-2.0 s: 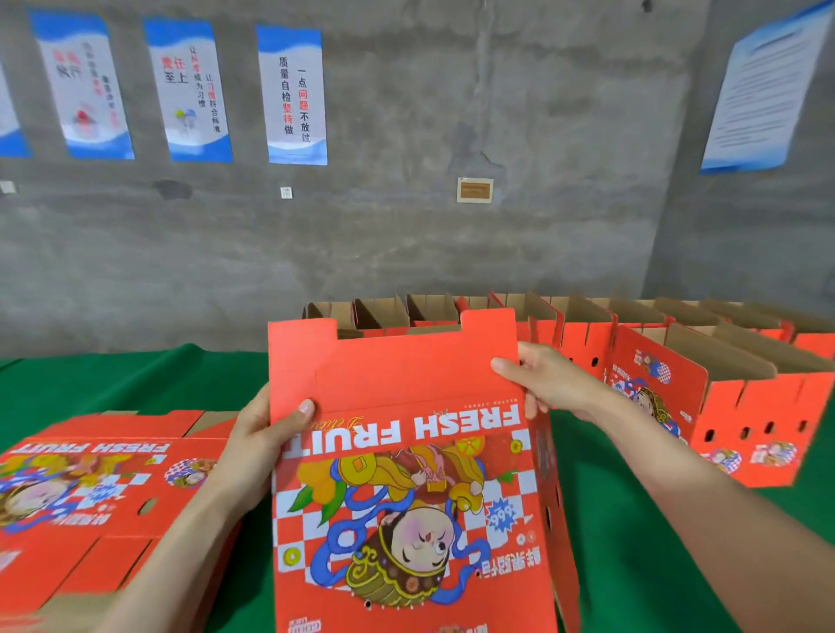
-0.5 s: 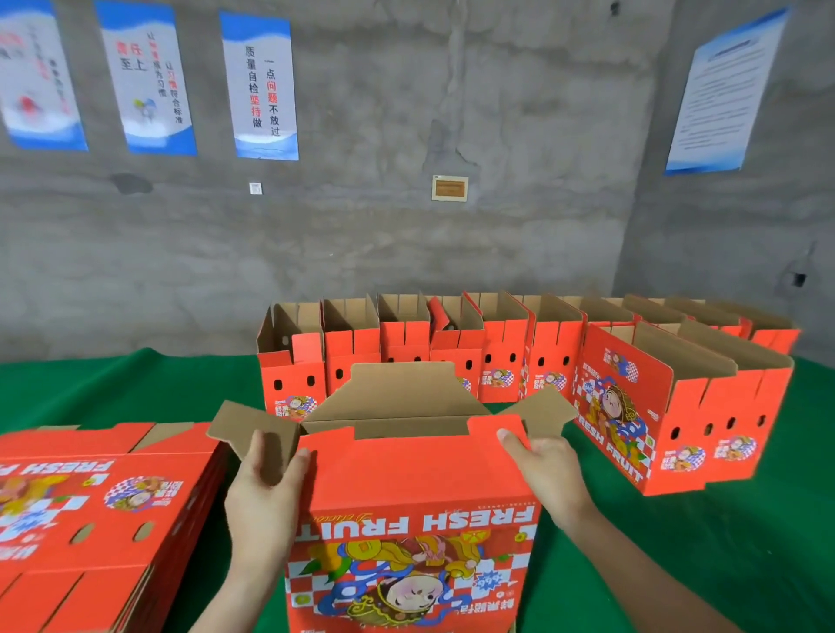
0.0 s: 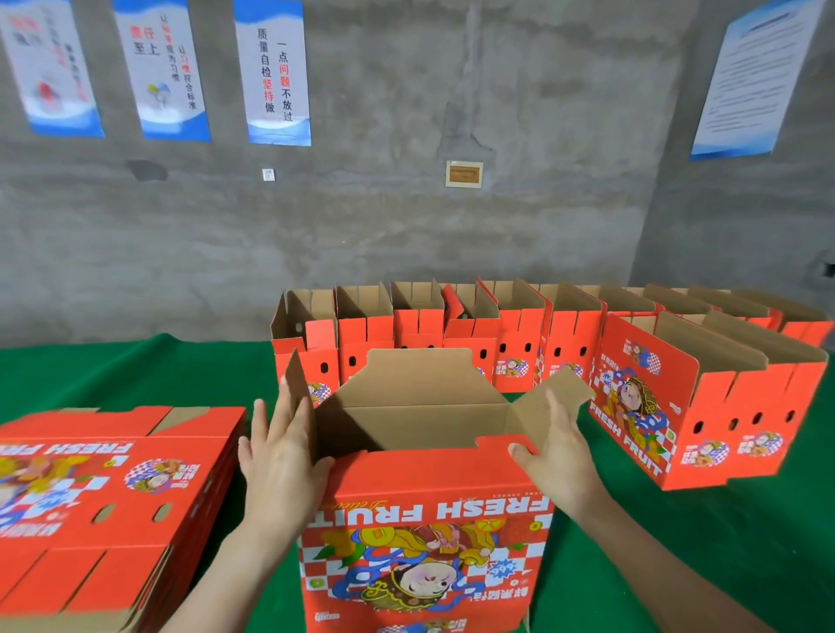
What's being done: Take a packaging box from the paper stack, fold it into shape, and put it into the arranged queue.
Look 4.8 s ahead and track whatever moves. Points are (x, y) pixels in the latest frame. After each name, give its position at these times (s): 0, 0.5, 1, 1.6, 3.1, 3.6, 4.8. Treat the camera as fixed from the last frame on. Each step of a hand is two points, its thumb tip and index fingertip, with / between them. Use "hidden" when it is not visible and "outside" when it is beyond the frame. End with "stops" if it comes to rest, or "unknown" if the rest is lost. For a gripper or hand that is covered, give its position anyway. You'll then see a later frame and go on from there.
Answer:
red Fresh Fruit cardboard box: (424, 502) (428, 504) (427, 507) (429, 529) (412, 525) (385, 477) (526, 431)
left hand: (326, 457)/(302, 391) (361, 442)/(363, 368) (350, 437)/(372, 387) (352, 428)/(376, 391) (321, 419)/(316, 408) (258, 388)/(268, 406) (444, 531)/(439, 517)
right hand: (511, 440)/(538, 392) (518, 442)/(494, 381) (523, 447)/(455, 389) (493, 426)/(489, 440) (510, 466)/(511, 502) (503, 421)/(489, 417) (520, 496)/(543, 492)

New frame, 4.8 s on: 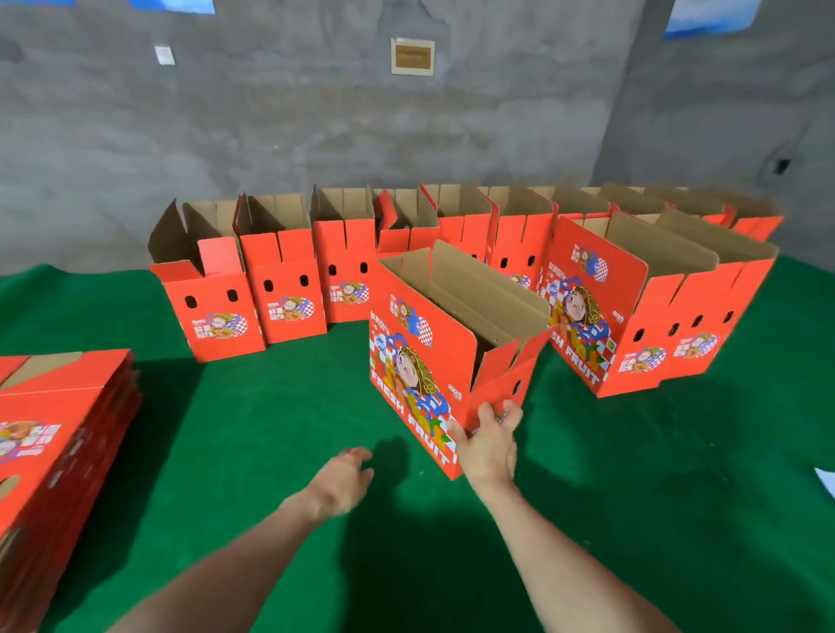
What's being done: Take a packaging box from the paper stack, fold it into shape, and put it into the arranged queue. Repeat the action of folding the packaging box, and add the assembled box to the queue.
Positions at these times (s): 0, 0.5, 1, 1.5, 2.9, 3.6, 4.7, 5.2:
red Fresh Fruit cardboard box: (454, 355) (519, 319) (574, 310) (577, 304) (549, 317) stops
red Fresh Fruit cardboard box: (46, 431) (46, 431) (46, 431) (46, 431) outside (215, 409) (242, 506) (137, 567)
left hand: (368, 465)/(365, 449) (404, 436)/(393, 419) (400, 442)/(396, 432) (398, 459)/(388, 442) (121, 592)/(122, 539) outside outside/(21, 476) unknown
right hand: (450, 422)/(475, 415) (505, 372)/(529, 369) (552, 354)/(578, 352) (541, 349)/(540, 350) (167, 452)/(168, 443) (403, 357)/(398, 334) (281, 378)/(313, 358) (257, 428)/(288, 387)

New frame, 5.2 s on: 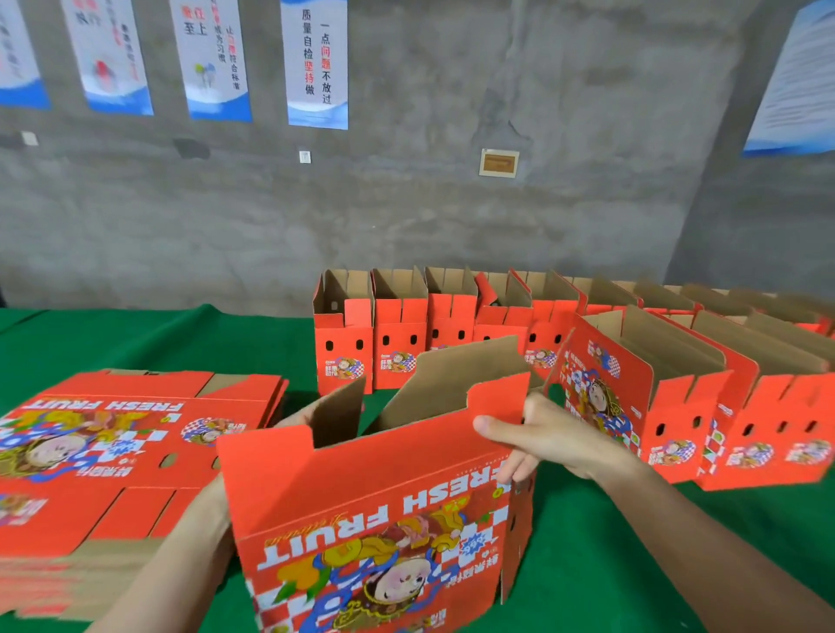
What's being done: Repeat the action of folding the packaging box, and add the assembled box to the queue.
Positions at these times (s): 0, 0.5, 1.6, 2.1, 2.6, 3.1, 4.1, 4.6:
red Fresh Fruit cardboard box: (385, 502) (397, 494) (437, 485) (434, 487) (435, 485) (433, 486) (432, 496) (431, 504)
right hand: (473, 423)/(470, 407) (495, 411)/(489, 419) (519, 425)/(529, 382) (517, 426)/(516, 395) (528, 430)/(469, 372) (521, 431)/(482, 354) (515, 412)/(516, 426) (472, 418)/(475, 382)

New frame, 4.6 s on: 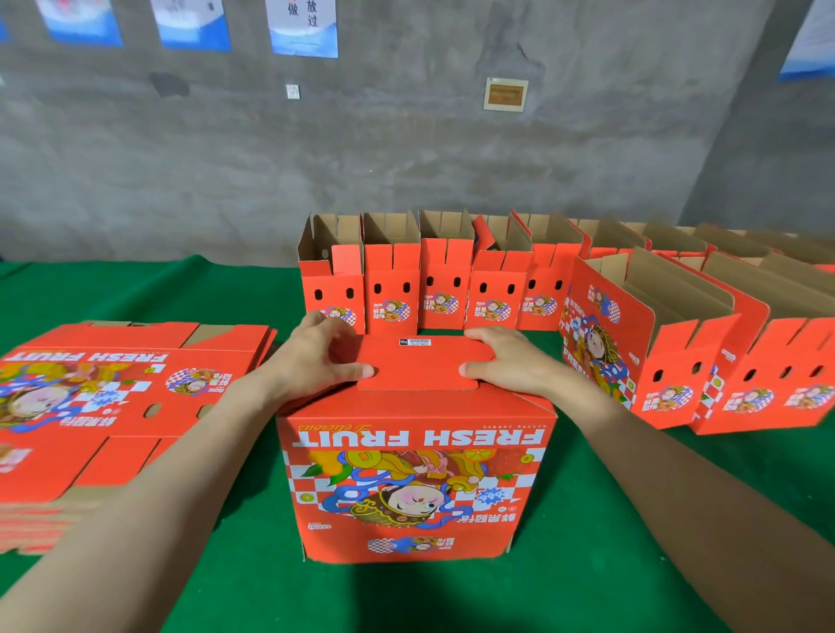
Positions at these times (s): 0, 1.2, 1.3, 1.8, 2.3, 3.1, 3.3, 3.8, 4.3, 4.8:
red Fresh Fruit cardboard box: (415, 450) (411, 442) (408, 442) (421, 385) (433, 369) (531, 383) (534, 374) (598, 349) (614, 334) (606, 332)
left hand: (371, 373)/(356, 337) (320, 357)/(321, 349) (312, 360)/(323, 387) (305, 327)/(309, 332) (320, 381)/(317, 338) (420, 477)/(416, 454) (437, 453)/(430, 438) (464, 438)/(459, 417) (467, 438)/(453, 422) (470, 440)/(457, 422)
right hand: (458, 365)/(462, 328) (506, 328)/(504, 316) (518, 362)/(501, 380) (541, 356)/(517, 374) (528, 434)/(527, 381) (511, 455)/(537, 448) (511, 426)/(534, 438) (578, 385)/(599, 398) (590, 363)/(609, 374) (601, 366)/(620, 375)

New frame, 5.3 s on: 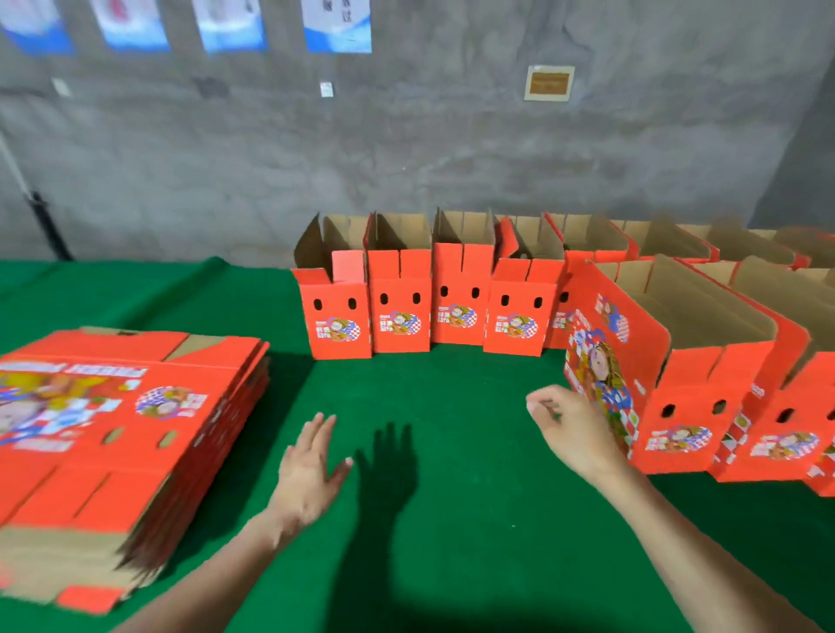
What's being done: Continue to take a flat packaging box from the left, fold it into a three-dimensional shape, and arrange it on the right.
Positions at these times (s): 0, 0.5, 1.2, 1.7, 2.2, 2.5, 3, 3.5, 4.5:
red Fresh Fruit cardboard box: (104, 424) (104, 424) (200, 513) (364, 451) (411, 450) (415, 460) (414, 473) (419, 457) (431, 477)
left hand: (349, 455)/(329, 413) (170, 493)/(171, 462) (136, 518)/(157, 511) (94, 396)/(102, 380) (141, 423)/(158, 398) (151, 433)/(166, 395) (129, 376)/(229, 416) (224, 424)/(238, 424) (277, 425)/(239, 354)
right hand: (532, 407)/(525, 404) (345, 459)/(342, 463) (308, 475)/(292, 482) (485, 408)/(483, 396) (451, 386)/(498, 337) (457, 405)/(460, 373) (477, 406)/(525, 443) (525, 417)/(507, 446) (521, 441)/(582, 363)

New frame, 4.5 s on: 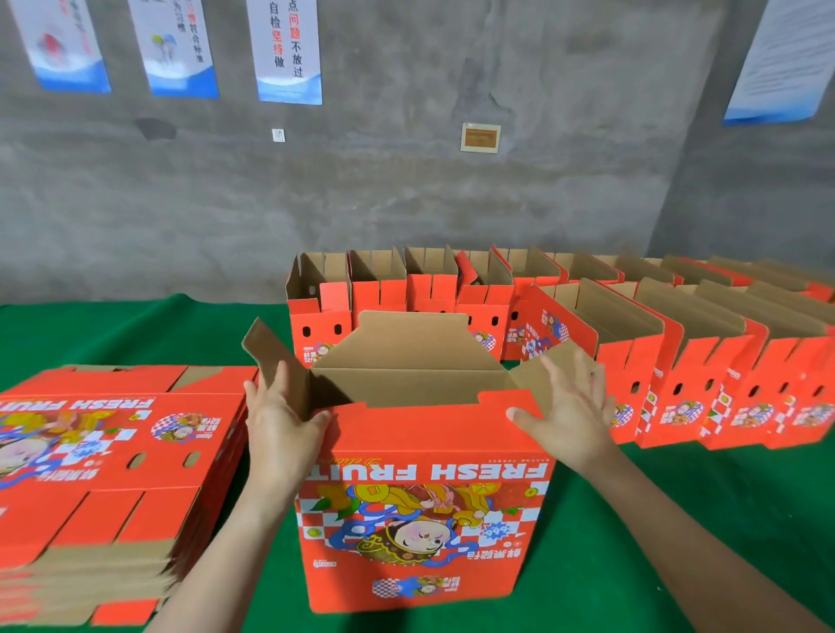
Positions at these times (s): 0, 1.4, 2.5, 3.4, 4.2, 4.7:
left hand: (326, 414)/(291, 362) (351, 378)/(353, 343) (354, 387)/(355, 344) (373, 399)/(346, 370) (375, 411)/(344, 374) (340, 403)/(333, 384)
right hand: (509, 407)/(543, 350) (439, 406)/(445, 357) (505, 408)/(485, 370) (471, 391)/(474, 355) (463, 403)/(473, 362) (510, 359)/(506, 361)

